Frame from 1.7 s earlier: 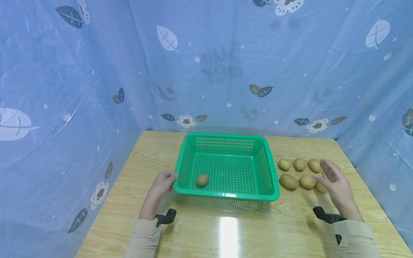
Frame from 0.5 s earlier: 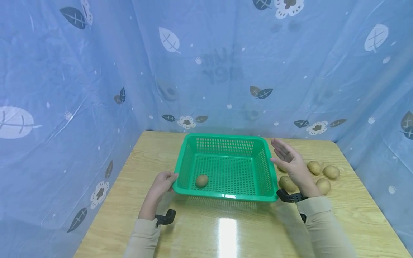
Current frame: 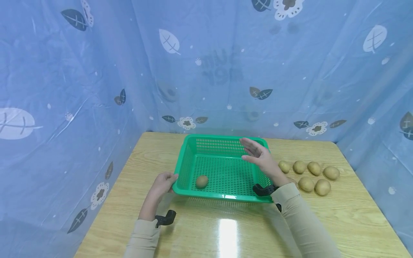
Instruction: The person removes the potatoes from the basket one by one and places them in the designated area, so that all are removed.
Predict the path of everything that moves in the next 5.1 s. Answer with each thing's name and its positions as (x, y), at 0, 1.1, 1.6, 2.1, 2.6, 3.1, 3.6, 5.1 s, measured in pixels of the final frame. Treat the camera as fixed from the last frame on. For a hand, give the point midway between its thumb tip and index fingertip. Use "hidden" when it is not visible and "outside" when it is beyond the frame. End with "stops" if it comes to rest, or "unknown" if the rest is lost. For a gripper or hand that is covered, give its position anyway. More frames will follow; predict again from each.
brown potato: (202, 182) (202, 182) (202, 182) (202, 182) (202, 181) (202, 181) (204, 176) (213, 155)
right hand: (245, 147) (208, 162) (203, 170) (201, 178) (200, 181) (200, 182) (202, 177) (211, 156)

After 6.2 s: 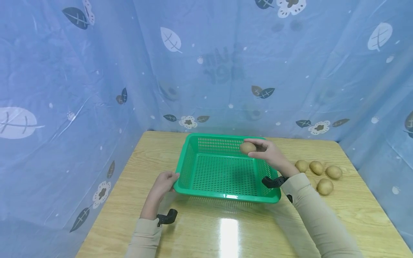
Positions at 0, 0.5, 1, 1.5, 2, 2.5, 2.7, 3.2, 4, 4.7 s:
brown potato: (248, 148) (278, 148) (301, 155) (321, 166) (337, 176) (345, 186) stops
right hand: (249, 147) (278, 146) (302, 153) (323, 163) (341, 174) (348, 183) stops

